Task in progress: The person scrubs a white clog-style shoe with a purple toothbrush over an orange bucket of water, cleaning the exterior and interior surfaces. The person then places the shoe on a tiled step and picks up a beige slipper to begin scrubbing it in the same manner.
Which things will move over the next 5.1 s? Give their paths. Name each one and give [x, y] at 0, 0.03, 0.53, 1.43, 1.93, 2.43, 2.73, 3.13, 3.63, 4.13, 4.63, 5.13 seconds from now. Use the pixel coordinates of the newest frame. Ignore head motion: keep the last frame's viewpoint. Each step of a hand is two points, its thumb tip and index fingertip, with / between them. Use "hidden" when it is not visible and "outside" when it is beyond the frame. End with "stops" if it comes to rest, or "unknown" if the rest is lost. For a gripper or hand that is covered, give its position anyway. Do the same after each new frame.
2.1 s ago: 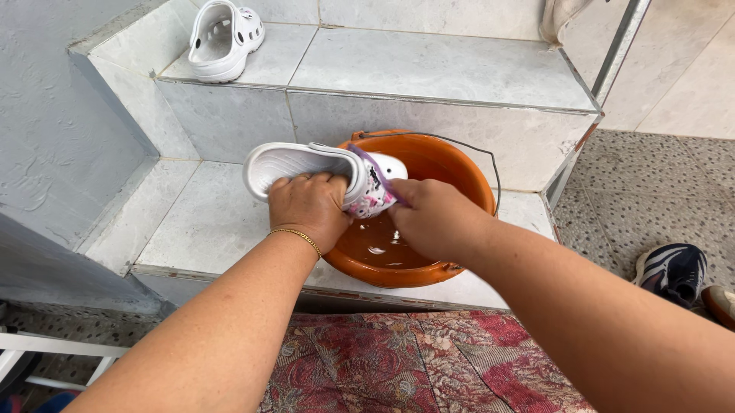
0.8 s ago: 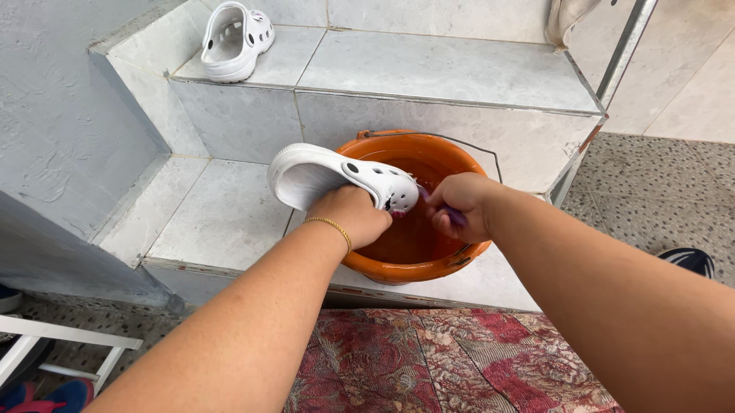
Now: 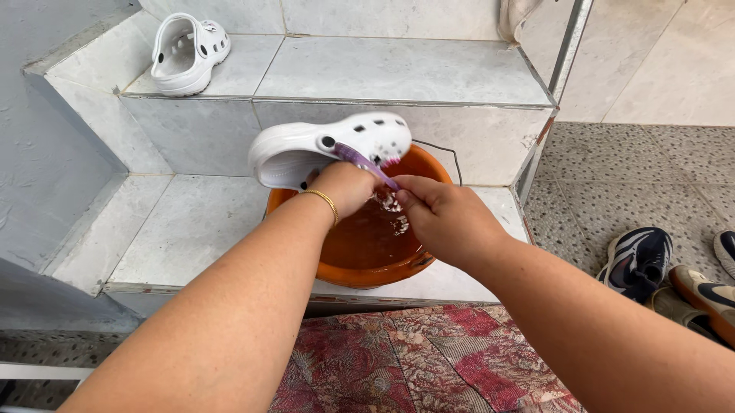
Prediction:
white clog with pink charms: [331, 146] [326, 143] [340, 147] [337, 116] [339, 128] [339, 135] [328, 139] [326, 146] [339, 151] [321, 145] [333, 128] [331, 142]
purple toothbrush: [388, 181] [392, 182] [400, 176] [426, 188] [410, 172] [382, 170] [411, 183] [393, 176] [370, 165] [379, 180] [389, 167] [370, 164]
left hand: [378, 185]/[374, 186] [378, 181]/[373, 183] [395, 182]/[390, 180] [363, 154]/[370, 116] [376, 172]/[377, 155] [385, 182]/[386, 180] [367, 184]/[369, 173] [368, 194]/[366, 193] [374, 198]/[374, 181] [362, 204]/[360, 196] [366, 186]/[379, 134] [373, 204]/[383, 177]
right hand: [398, 196]/[395, 186] [400, 198]/[397, 187] [414, 193]/[413, 191] [435, 186]/[446, 205] [424, 183]/[433, 196] [402, 179]/[415, 194] [419, 187]/[435, 210] [406, 185]/[423, 208] [389, 174]/[399, 194] [396, 186]/[418, 208] [404, 178]/[421, 197] [387, 172]/[407, 193]

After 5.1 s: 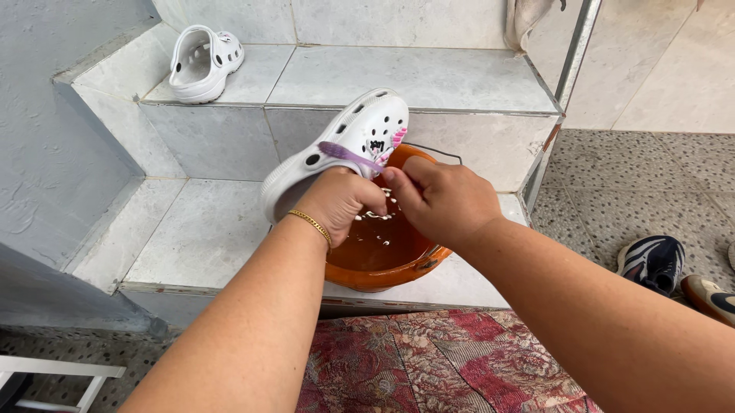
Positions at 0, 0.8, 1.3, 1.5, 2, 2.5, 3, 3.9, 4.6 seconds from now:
white clog with pink charms: [339, 147] [332, 147] [319, 147] [340, 152] [359, 134] [357, 142] [341, 143] [330, 156] [330, 160]
purple toothbrush: [377, 168] [395, 173] [402, 176] [364, 176] [396, 165] [416, 132] [376, 153] [397, 149] [391, 166]
left hand: [379, 207]/[388, 181] [385, 204]/[385, 189] [370, 202]/[369, 189] [383, 214]/[382, 193] [339, 147]/[372, 116] [327, 115]/[373, 105] [385, 161]/[392, 142] [401, 193]/[406, 192] [404, 230]/[388, 185]
right hand: [393, 176]/[411, 196] [404, 179]/[414, 203] [407, 186]/[425, 214] [381, 181]/[403, 204] [404, 172]/[422, 202] [425, 148]/[442, 179] [406, 160]/[424, 187] [410, 165]/[423, 185] [415, 175]/[427, 199]

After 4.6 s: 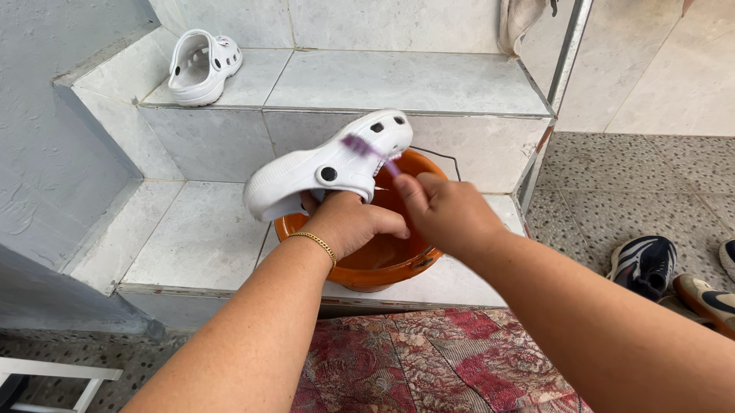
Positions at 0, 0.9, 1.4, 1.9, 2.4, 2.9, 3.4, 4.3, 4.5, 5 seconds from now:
white clog with pink charms: [331, 163] [347, 189] [377, 159] [382, 137] [363, 145] [344, 160] [349, 165] [390, 168] [387, 165] [390, 176]
purple toothbrush: [392, 169] [408, 164] [451, 158] [450, 168] [430, 172] [432, 177] [412, 196] [432, 152] [435, 143] [433, 143]
left hand: [405, 233]/[388, 187] [384, 216]/[369, 215] [387, 210]/[373, 188] [388, 132]/[352, 115] [354, 166]/[383, 163] [365, 189]/[376, 168] [374, 202]/[366, 161] [381, 213]/[369, 137] [380, 208]/[368, 136] [380, 214]/[373, 144]
right hand: [416, 178]/[427, 201] [411, 174]/[416, 200] [415, 181]/[420, 183] [413, 182]/[434, 185] [406, 178]/[411, 190] [413, 177]/[413, 193] [416, 209]/[429, 218] [433, 161]/[453, 180] stops

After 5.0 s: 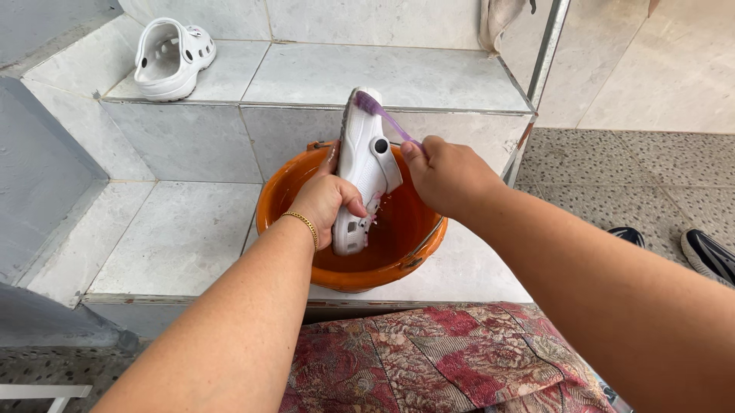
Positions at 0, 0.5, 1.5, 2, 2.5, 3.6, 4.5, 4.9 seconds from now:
white clog with pink charms: [364, 170] [346, 151] [289, 142] [297, 135] [311, 137] [295, 132] [340, 152] [309, 138]
purple toothbrush: [405, 137] [393, 162] [375, 196] [389, 191] [379, 205] [387, 214] [371, 200] [410, 201]
left hand: [355, 208]/[346, 138] [344, 177]/[357, 154] [268, 136]/[295, 133] [279, 130]/[305, 126] [266, 132]/[317, 129] [235, 136]/[297, 123] [273, 138]/[334, 136] [248, 124]/[310, 127]
right hand: [405, 151]/[425, 175] [390, 176]/[411, 191] [383, 205]/[408, 221] [388, 208]/[400, 239] [382, 208]/[392, 231] [392, 223]/[416, 235] [376, 208]/[403, 220] [407, 212]/[425, 226]

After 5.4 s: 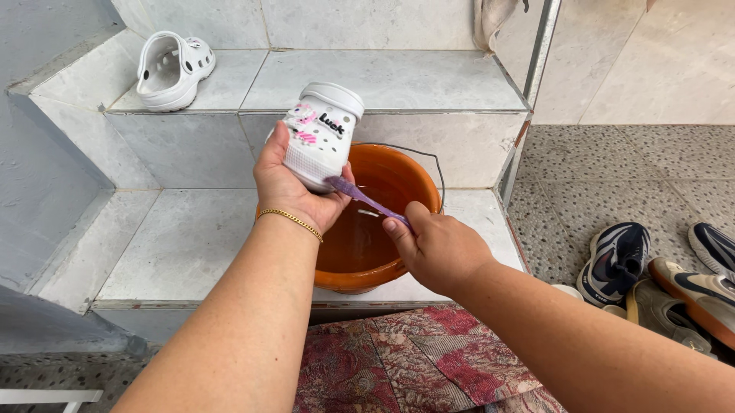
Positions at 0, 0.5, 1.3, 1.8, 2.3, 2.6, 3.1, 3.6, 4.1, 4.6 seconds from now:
white clog with pink charms: [318, 137] [330, 137] [337, 143] [356, 153] [345, 146] [353, 150] [334, 137] [368, 152] [335, 158] [288, 156]
purple toothbrush: [385, 211] [380, 214] [390, 207] [401, 185] [414, 165] [397, 178] [379, 213] [437, 160] [410, 171] [380, 237]
left hand: [279, 123]/[304, 128] [265, 130]/[327, 136] [269, 152]/[324, 147] [289, 149]/[343, 154] [282, 160]/[338, 157] [292, 158]/[343, 155] [272, 151]/[330, 145] [312, 187]/[345, 168] [348, 214]/[341, 188] [288, 185]/[306, 176]
right hand: [386, 222]/[414, 237] [382, 221]/[411, 238] [391, 215]/[418, 231] [397, 198]/[422, 212] [404, 185]/[426, 201] [393, 200]/[415, 216] [389, 219]/[408, 232] [430, 118]/[404, 147] [406, 150]/[385, 168] [370, 232]/[373, 240]

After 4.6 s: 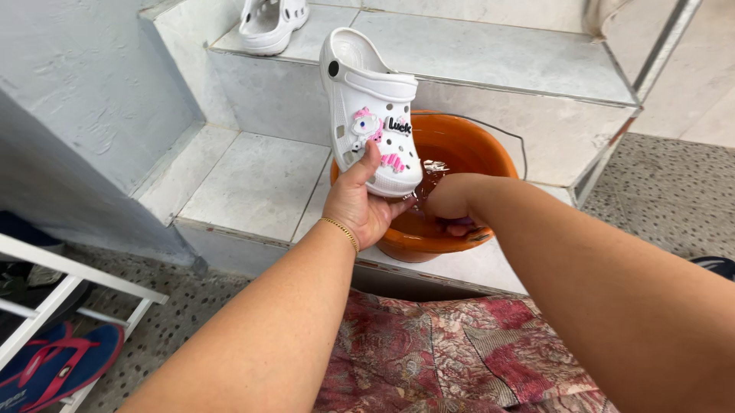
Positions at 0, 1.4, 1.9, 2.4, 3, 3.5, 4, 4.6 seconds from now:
white clog with pink charms: [371, 115] [322, 134] [335, 127] [318, 126] [318, 125] [345, 124] [356, 126] [352, 121]
purple toothbrush: [442, 213] [414, 182] [421, 197] [407, 197] [409, 204] [431, 213] [432, 215] [416, 236]
left hand: [369, 143]/[382, 139] [364, 135]/[342, 136] [372, 137]/[353, 133] [369, 131]/[311, 150] [365, 132]/[311, 154] [374, 131]/[337, 143] [363, 131]/[375, 136] [376, 129]/[376, 127]
right hand: [433, 207]/[435, 215] [414, 198]/[410, 200] [417, 206]/[423, 213] [401, 212]/[401, 220] [401, 225]/[403, 228] [409, 213]/[401, 219] [408, 213]/[404, 216] [391, 223]/[407, 233]

